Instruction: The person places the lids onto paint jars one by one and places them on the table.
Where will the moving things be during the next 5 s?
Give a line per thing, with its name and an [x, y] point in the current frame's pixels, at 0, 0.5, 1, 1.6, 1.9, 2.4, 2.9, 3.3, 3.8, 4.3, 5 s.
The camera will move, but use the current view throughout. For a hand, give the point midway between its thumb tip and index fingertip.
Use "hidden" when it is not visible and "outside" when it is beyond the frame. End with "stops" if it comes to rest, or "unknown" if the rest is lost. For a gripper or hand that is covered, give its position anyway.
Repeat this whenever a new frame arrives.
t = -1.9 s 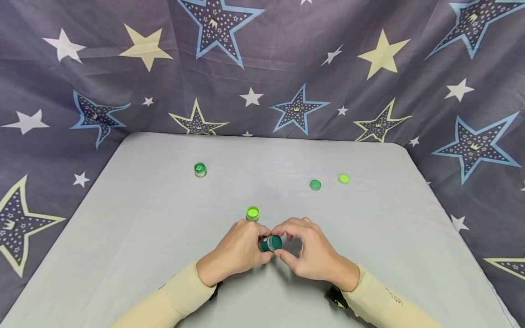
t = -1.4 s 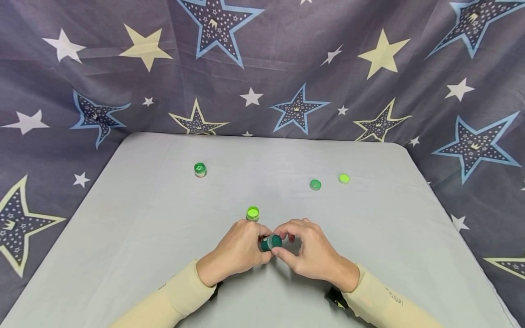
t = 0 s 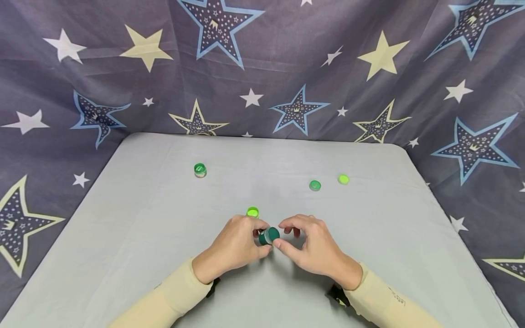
dark teal paint jar with lid: [269, 236] [261, 227] [238, 214] [209, 202] [199, 200] [186, 198] [183, 199] stops
left hand: [265, 241] [256, 231] [234, 218] [206, 206] [198, 202] [184, 199] [180, 201] [183, 199] [185, 181] [188, 173] [192, 170]
right hand: [271, 235] [273, 232] [279, 231] [285, 226] [289, 224] [296, 222] stops

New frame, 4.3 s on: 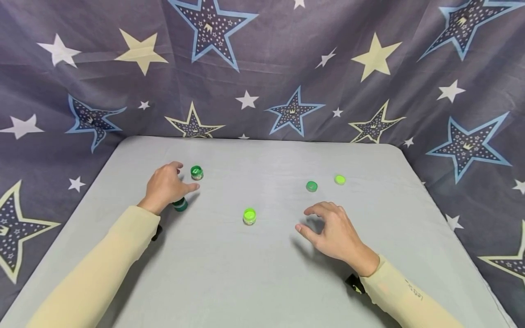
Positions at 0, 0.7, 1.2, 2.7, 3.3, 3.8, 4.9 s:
green paint jar: [197, 173] [197, 173] [196, 173] [197, 174] [204, 178] [207, 183] [213, 198]
left hand: [184, 175] [188, 173] [190, 174] [193, 176] [200, 181] [204, 186] [211, 201]
right hand: [294, 220] [294, 220] [294, 221] [298, 213] [302, 205] [303, 198] [304, 186]

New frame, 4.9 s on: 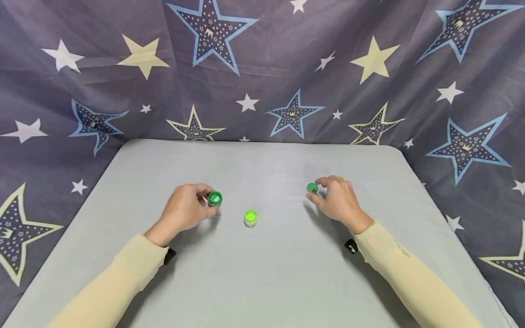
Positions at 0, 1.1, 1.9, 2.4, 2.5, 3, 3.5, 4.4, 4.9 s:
green paint jar: [214, 200] [222, 210] [229, 217] [232, 221] [232, 221] [236, 223] [240, 224] [246, 226] [251, 228]
green jar lid: [312, 188] [312, 187] [312, 188] [312, 191] [312, 192] [310, 197] [307, 202] [297, 212] [292, 217]
left hand: [212, 203] [218, 213] [224, 221] [227, 226] [228, 226] [232, 229] [235, 229] [241, 229] [245, 231]
right hand: [305, 188] [303, 185] [303, 188] [302, 191] [302, 192] [301, 198] [297, 203] [288, 214] [283, 219]

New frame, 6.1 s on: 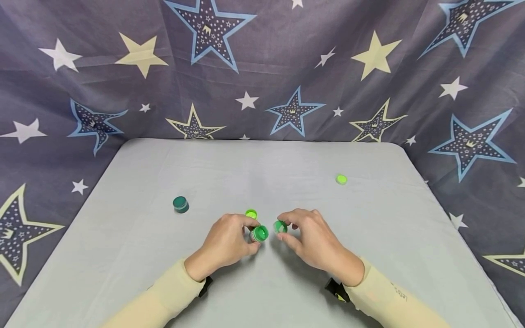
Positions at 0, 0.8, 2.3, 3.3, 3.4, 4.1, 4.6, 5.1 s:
green jar lid: [281, 227] [273, 232] [269, 237] stops
right hand: [270, 228] [263, 234] [259, 239] [262, 239] [262, 240] [262, 244] [263, 245] [263, 240]

